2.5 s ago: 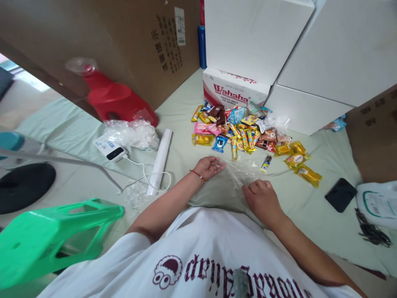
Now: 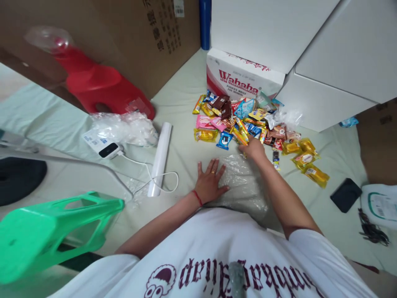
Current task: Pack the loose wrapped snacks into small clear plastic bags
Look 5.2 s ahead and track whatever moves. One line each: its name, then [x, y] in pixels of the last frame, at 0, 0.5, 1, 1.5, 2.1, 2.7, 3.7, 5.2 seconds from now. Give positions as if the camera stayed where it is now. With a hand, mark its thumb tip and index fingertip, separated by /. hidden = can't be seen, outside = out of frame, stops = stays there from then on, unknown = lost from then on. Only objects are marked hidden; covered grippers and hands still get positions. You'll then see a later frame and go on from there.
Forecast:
clear plastic wrap sheet: [241, 180] [241, 180] [241, 180] [241, 180] [241, 181] [243, 172] [247, 172] [241, 173]
bunch of yellow snack sticks: [241, 135] [237, 173] [241, 169] [235, 174] [241, 176] stops
left hand: [228, 187]/[225, 166] [228, 187]/[224, 163] [227, 187]/[221, 163] [226, 186]/[220, 163] [213, 208]/[220, 202] [225, 163]/[224, 155] [221, 173]/[227, 171] [237, 174]/[239, 173]
right hand: [242, 146]/[247, 140] [243, 182]/[240, 168] [247, 176]/[244, 169] [237, 182]/[237, 168] [257, 214]/[251, 211] [261, 172]/[261, 176] [266, 159]/[258, 156] [242, 163]/[237, 164]

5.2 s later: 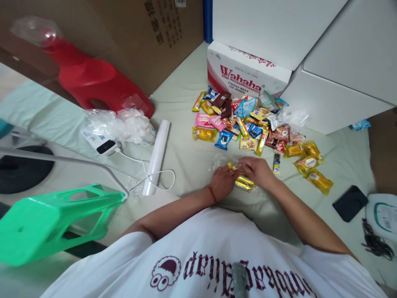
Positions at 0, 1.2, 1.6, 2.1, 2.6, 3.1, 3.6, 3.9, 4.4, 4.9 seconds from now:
clear plastic wrap sheet: [239, 175] [245, 178] [246, 180] [245, 173] [337, 155] hidden hidden hidden hidden hidden
bunch of yellow snack sticks: [241, 177] [244, 178] [245, 180] [244, 172] [338, 154] [340, 143] [342, 130] stops
clear plastic wrap sheet: hidden hidden hidden [294, 120] [294, 120] [294, 120] [291, 116] [282, 125] [250, 171] [246, 167]
left hand: [235, 176]/[238, 175] [240, 175]/[239, 176] [241, 177]/[235, 171] [238, 193]/[244, 185] [201, 179]/[203, 176] [202, 179]/[203, 178] [205, 183]/[206, 184] [206, 174]/[206, 178] [247, 173]/[240, 171] [232, 167]/[231, 161]
right hand: [240, 165]/[235, 166] [254, 184]/[250, 179] [262, 185]/[261, 186] [244, 179]/[244, 168] [350, 142]/[349, 149] [366, 116]/[356, 120] [282, 114]/[287, 109] [285, 127]/[282, 130] [266, 176]/[260, 177] [263, 166]/[263, 171]

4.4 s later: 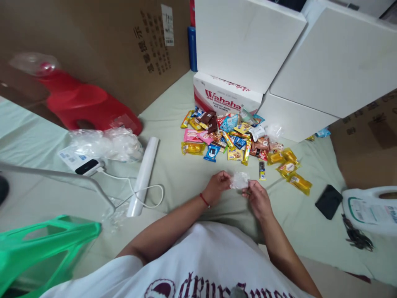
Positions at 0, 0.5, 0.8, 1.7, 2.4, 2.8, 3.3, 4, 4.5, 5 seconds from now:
clear plastic wrap sheet: [239, 180] [235, 177] [240, 176] [231, 180] [233, 186] [229, 184] [225, 186] [229, 184] [232, 191] [234, 189]
left hand: [236, 181]/[229, 181] [221, 177]/[220, 171] [239, 186]/[235, 183] [215, 172]/[211, 173] [202, 178]/[200, 178] [205, 180]/[206, 180] [206, 185]/[211, 187] [211, 171]/[208, 178] [197, 185]/[198, 186] [224, 165]/[218, 163]
right hand: [253, 182]/[248, 185] [249, 174]/[251, 179] [249, 173]/[249, 178] [249, 182]/[250, 185] [261, 196]/[263, 200] [239, 172]/[237, 173] [210, 174]/[205, 167] [221, 189]/[217, 191] [259, 228]/[255, 218] [249, 174]/[251, 172]

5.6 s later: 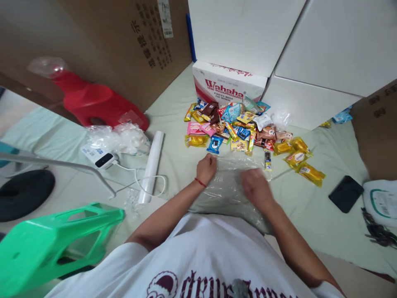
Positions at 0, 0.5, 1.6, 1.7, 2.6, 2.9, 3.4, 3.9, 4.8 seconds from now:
clear plastic wrap sheet: [236, 184] [248, 180] [236, 182] stops
bunch of yellow and black snack sticks: hidden hidden [232, 131] [250, 138] [308, 151] [241, 181] [240, 179] stops
left hand: [214, 156]/[215, 161] [230, 174]/[232, 174] [230, 170]/[230, 157] [230, 170]/[230, 157] [228, 171]/[227, 158] [222, 166]/[227, 158] [221, 167]/[225, 158] stops

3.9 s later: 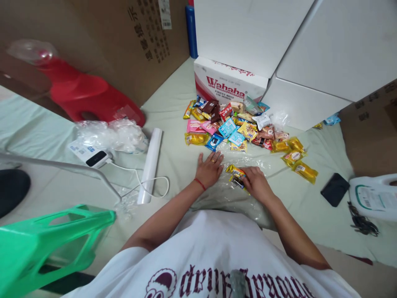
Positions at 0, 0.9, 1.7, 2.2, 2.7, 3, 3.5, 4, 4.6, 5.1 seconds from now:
clear plastic wrap sheet: [238, 182] [238, 182] [238, 182] [238, 182] [240, 181] [240, 178] [239, 173] [237, 177] [230, 179] [240, 177]
bunch of yellow and black snack sticks: [237, 176] [237, 178] [259, 177] [234, 180] [235, 181] [235, 181] [235, 181] [235, 181] [236, 179] [240, 175]
left hand: [223, 165]/[225, 156] [222, 166]/[225, 155] [222, 166]/[225, 155] [208, 172]/[212, 164] [211, 200]/[219, 182] [210, 192]/[216, 180] [216, 168]/[207, 175] [216, 168]/[211, 168] [207, 173]/[207, 177] [230, 176]/[237, 176]
right hand: [243, 177]/[240, 169] [241, 187]/[241, 176] [262, 187]/[260, 180] [247, 189]/[243, 179] [250, 214]/[247, 214] [261, 194]/[260, 197] [258, 172]/[258, 172] [243, 160]/[243, 162] [231, 194]/[224, 183] [234, 197]/[228, 186]

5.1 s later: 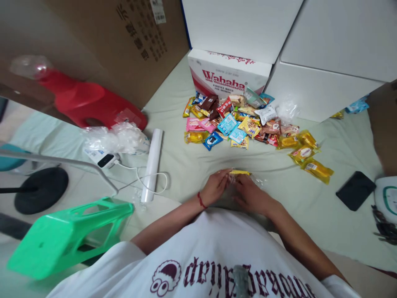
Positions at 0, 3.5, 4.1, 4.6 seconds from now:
bunch of yellow and black snack sticks: [239, 175] [346, 109] stops
clear plastic wrap sheet: [287, 110] [276, 148] [243, 169] [237, 164]
left hand: [228, 176]/[236, 176] [210, 167]/[213, 173] [239, 164]/[235, 167] [231, 156]/[229, 165]
right hand: [233, 198]/[227, 185] [275, 143]/[275, 141] [246, 166]/[247, 164] [242, 170]/[243, 165]

